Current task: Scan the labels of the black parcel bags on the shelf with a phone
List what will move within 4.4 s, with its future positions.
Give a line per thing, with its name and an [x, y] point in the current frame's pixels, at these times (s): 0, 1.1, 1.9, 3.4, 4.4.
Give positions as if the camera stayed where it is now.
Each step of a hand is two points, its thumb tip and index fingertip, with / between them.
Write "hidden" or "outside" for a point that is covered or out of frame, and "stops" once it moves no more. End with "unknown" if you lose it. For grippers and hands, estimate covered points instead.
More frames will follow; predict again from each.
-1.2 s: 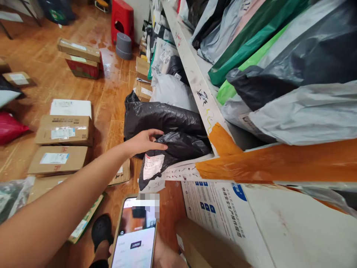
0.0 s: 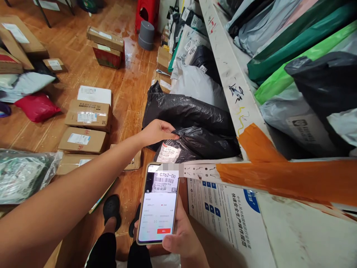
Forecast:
smartphone: [158, 203] [158, 202] [157, 201] [144, 206] [137, 211]
left hand: [179, 138]/[177, 136] [173, 143]/[160, 137] [173, 143]/[166, 140] [139, 188]/[142, 194] [134, 194]/[134, 198]
right hand: [165, 247]/[158, 193] [164, 245]/[159, 189] [156, 242]/[160, 190] [142, 236]/[146, 195] [137, 237]/[139, 198]

